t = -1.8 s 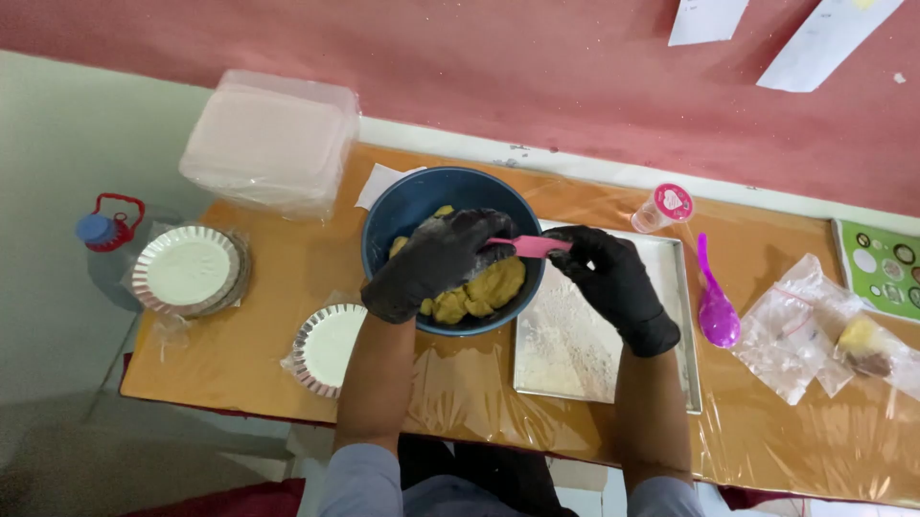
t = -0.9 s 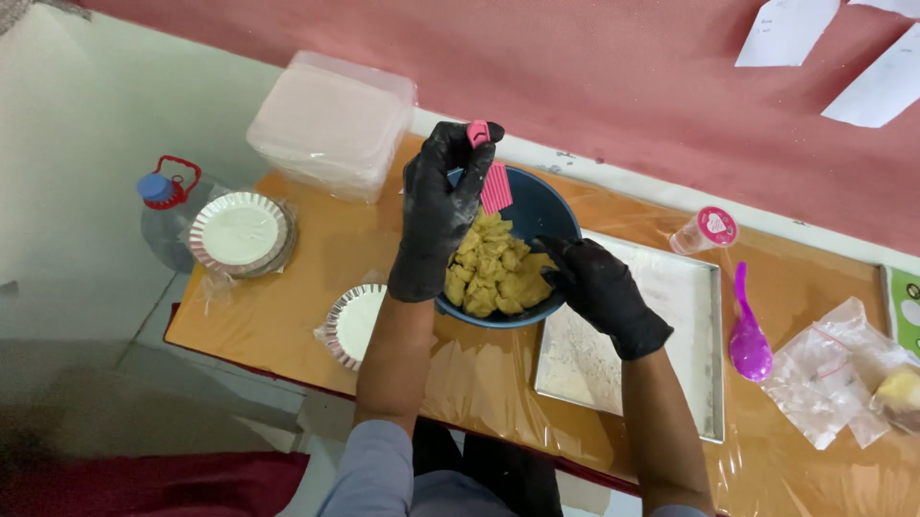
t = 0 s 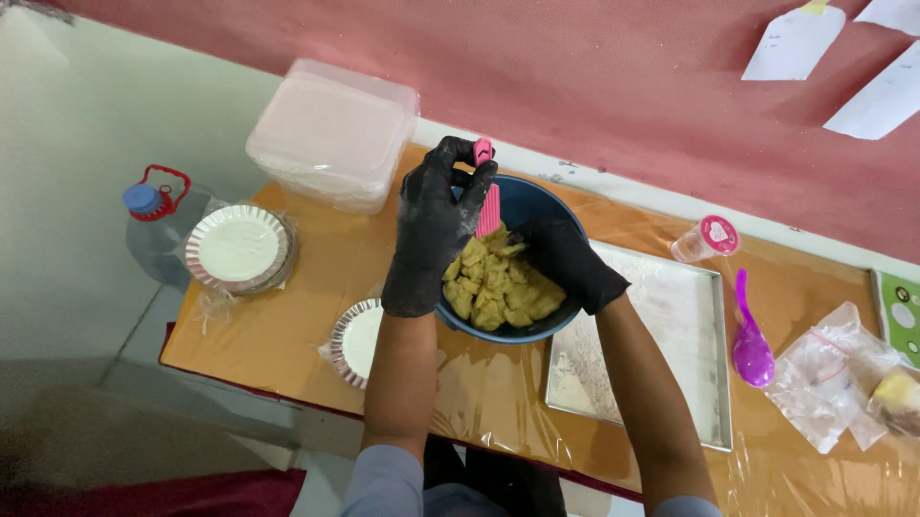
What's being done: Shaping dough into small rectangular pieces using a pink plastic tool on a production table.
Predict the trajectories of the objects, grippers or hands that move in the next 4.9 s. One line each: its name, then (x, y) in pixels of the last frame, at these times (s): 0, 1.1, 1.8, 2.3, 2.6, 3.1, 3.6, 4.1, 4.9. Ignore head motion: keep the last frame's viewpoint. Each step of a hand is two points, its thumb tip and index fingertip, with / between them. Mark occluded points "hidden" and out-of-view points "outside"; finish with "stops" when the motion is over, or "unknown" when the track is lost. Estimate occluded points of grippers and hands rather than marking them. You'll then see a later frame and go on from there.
pink ridged plastic paddle: (489, 204) (540, 216) (547, 222) (510, 192) (536, 211) (521, 196) (538, 210) (549, 219) (561, 234)
small piece of yellow dough: (513, 248) (574, 225) (584, 231) (603, 229) (593, 229) (562, 228) (578, 221) (593, 235) (597, 243)
left hand: (488, 166)/(481, 162) (573, 236)/(570, 209) (586, 232)/(590, 219) (543, 192)/(542, 177) (565, 225)/(563, 204) (569, 205)/(561, 190) (585, 227)/(577, 209) (600, 247)/(595, 222) (512, 190)/(547, 176)
right hand: (515, 260)/(509, 238) (575, 237)/(584, 209) (581, 233)/(593, 220) (607, 229)/(619, 219) (599, 233)/(608, 221) (571, 240)/(580, 223) (601, 220)/(589, 204) (597, 234)/(589, 230) (602, 243)/(604, 227)

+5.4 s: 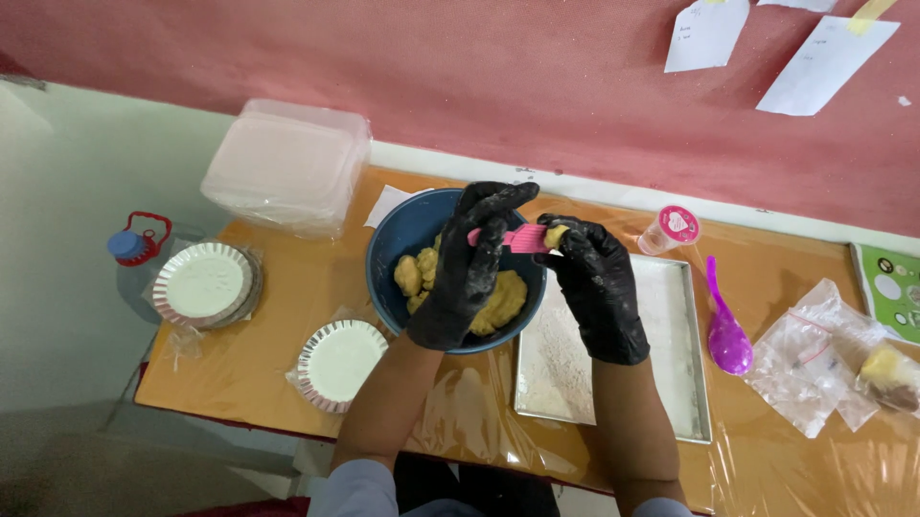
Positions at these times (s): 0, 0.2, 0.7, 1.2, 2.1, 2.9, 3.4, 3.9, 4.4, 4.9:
pink ridged plastic paddle: (522, 238) (532, 236) (531, 226) (534, 231) (544, 241) (536, 231) (542, 228) (535, 230) (553, 222) (559, 218)
small piece of yellow dough: (555, 236) (568, 235) (557, 234) (537, 245) (542, 244) (536, 235) (544, 233) (534, 235) (558, 222) (554, 224)
left hand: (513, 224)/(523, 205) (528, 240)/(530, 223) (507, 241)/(508, 221) (513, 247)/(513, 231) (542, 257)/(538, 239) (533, 237)/(524, 223) (539, 250)/(534, 224) (534, 240)/(528, 227) (548, 254)/(549, 201) (548, 243)/(548, 219)
right hand: (565, 232)/(558, 229) (579, 232)/(574, 229) (569, 235)/(575, 210) (534, 247)/(540, 233) (540, 249)/(567, 206) (549, 243)/(553, 222) (564, 233)/(567, 222) (548, 244)/(555, 233) (579, 224)/(579, 230) (575, 226)/(574, 231)

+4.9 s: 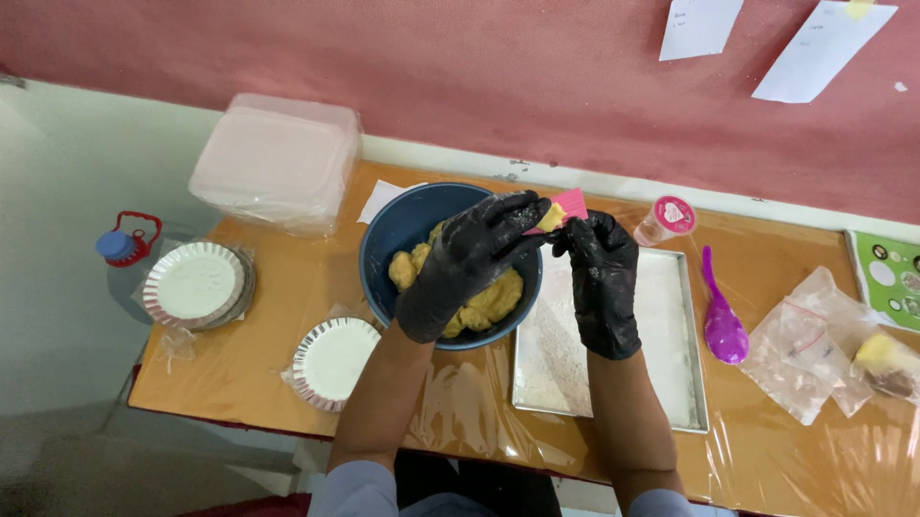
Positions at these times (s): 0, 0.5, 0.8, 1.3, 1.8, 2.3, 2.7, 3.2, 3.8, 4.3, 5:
pink ridged plastic paddle: (555, 211) (553, 227) (540, 234) (524, 224) (510, 227) (507, 228) (512, 228) (522, 237) (511, 229) (517, 218) (522, 217)
small piece of yellow dough: (551, 217) (553, 235) (548, 234) (526, 222) (507, 224) (502, 218) (516, 224) (522, 240) (514, 225) (513, 211) (521, 213)
left hand: (544, 236)/(544, 213) (555, 239)/(553, 216) (550, 238)/(541, 218) (526, 215)/(514, 201) (537, 232)/(527, 216) (527, 220)/(518, 206) (520, 211)/(512, 190) (529, 224)/(521, 213) (516, 208)/(505, 196) (530, 218)/(513, 224) (523, 215)/(515, 227)
right hand: (571, 219)/(570, 223) (570, 225)/(572, 226) (564, 225)/(565, 220) (495, 254)/(505, 263) (497, 265)/(513, 273) (502, 265)/(510, 259) (510, 266)/(516, 262) (533, 237)/(530, 242) (499, 263)/(495, 244) (549, 278)/(526, 220) (533, 271)/(525, 226)

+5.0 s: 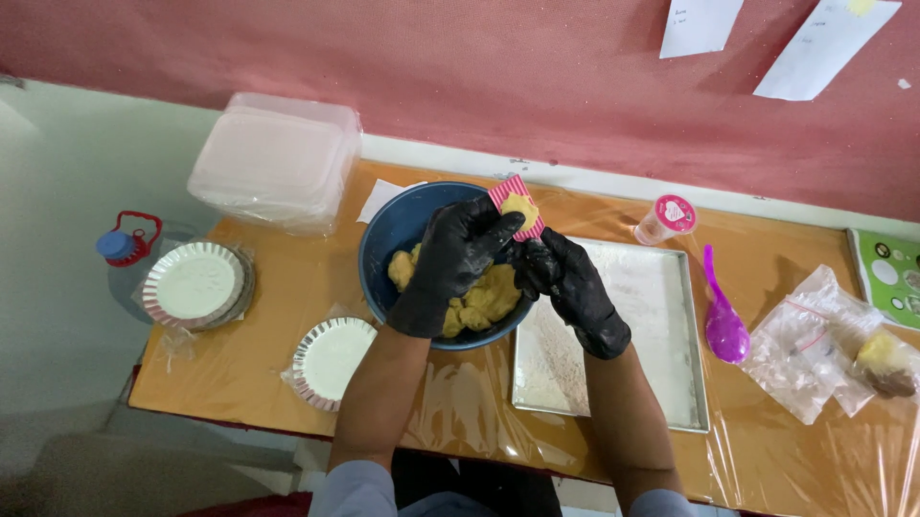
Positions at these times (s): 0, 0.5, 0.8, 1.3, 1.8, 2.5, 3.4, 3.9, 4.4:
pink ridged plastic paddle: (522, 215) (518, 217) (521, 216) (518, 217) (512, 218) (513, 218) (505, 223) (507, 230) (507, 234)
small piece of yellow dough: (520, 211) (517, 211) (521, 213) (515, 212) (507, 214) (508, 213) (501, 220) (501, 227) (510, 233)
left hand: (522, 213)/(515, 225) (529, 216)/(512, 232) (528, 215)/(510, 228) (537, 225)/(524, 221) (532, 222)/(519, 220) (534, 222)/(524, 219) (529, 231)/(512, 187) (524, 233)/(508, 192) (520, 222)/(510, 207)
right hand: (533, 270)/(525, 224) (527, 263)/(518, 239) (531, 263)/(526, 230) (531, 269)/(526, 225) (517, 272)/(514, 236) (514, 268)/(513, 233) (522, 267)/(510, 235) (525, 266)/(512, 241) (527, 266)/(510, 249)

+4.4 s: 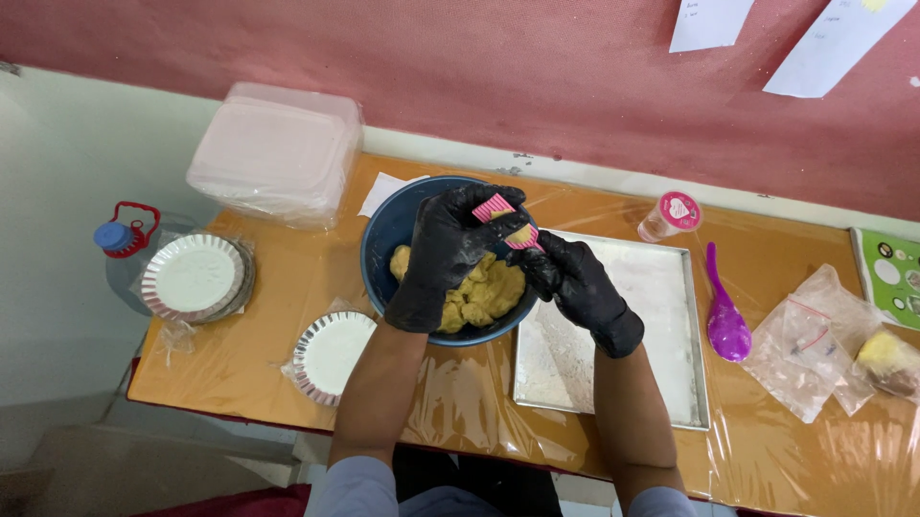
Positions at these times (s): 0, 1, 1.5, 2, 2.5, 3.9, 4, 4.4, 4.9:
pink ridged plastic paddle: (512, 228) (520, 220) (530, 213) (527, 213) (526, 214) (518, 250) (522, 252) (519, 256) (517, 262)
small piece of yellow dough: (515, 228) (520, 217) (527, 208) (525, 209) (521, 211) (512, 246) (517, 249) (515, 252) (514, 259)
left hand: (525, 217)/(516, 202) (524, 213)/(514, 187) (527, 224)/(515, 183) (513, 203)/(508, 178) (506, 191)/(504, 178) (531, 282)/(538, 217) (525, 288)/(532, 218) (523, 283)/(532, 218) (522, 291)/(527, 233)
right hand: (531, 261)/(514, 245) (538, 259)/(521, 231) (553, 262)/(541, 225) (542, 257)/(530, 219) (543, 255)/(531, 225) (536, 275)/(527, 294) (540, 275)/(533, 298) (534, 282)/(528, 306) (534, 286)/(520, 303)

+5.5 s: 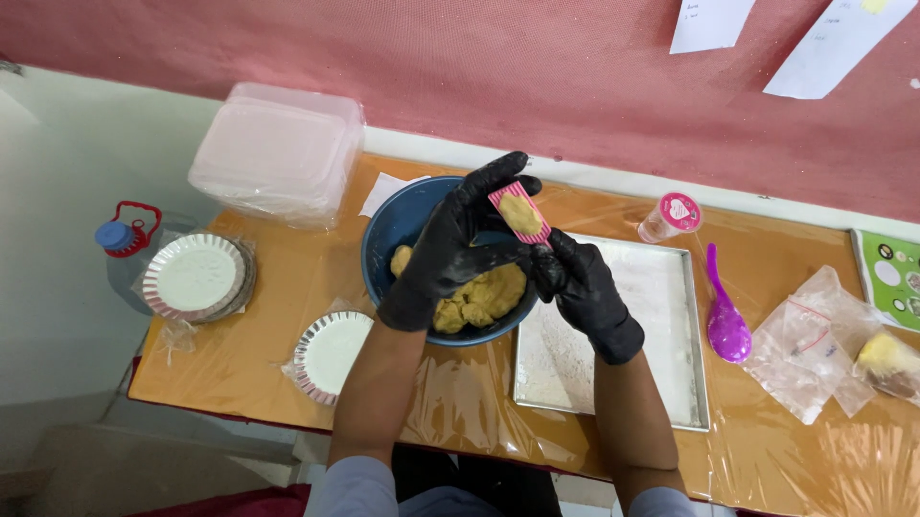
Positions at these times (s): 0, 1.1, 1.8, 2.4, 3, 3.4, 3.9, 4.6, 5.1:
left hand: (530, 253)/(521, 156) (538, 208)/(522, 163) (540, 229)/(529, 181) (549, 230)/(544, 199) (545, 229)/(541, 194) (526, 212)/(529, 195) (524, 205)/(526, 192) (529, 212)/(522, 201) (522, 204)/(520, 189)
right hand: (539, 258)/(527, 243) (526, 247)/(536, 227) (530, 258)/(525, 240) (536, 236)/(534, 246) (544, 232)/(541, 241) (534, 234)/(532, 240) (540, 233)/(535, 249) (551, 229)/(544, 241) (555, 225)/(546, 235)

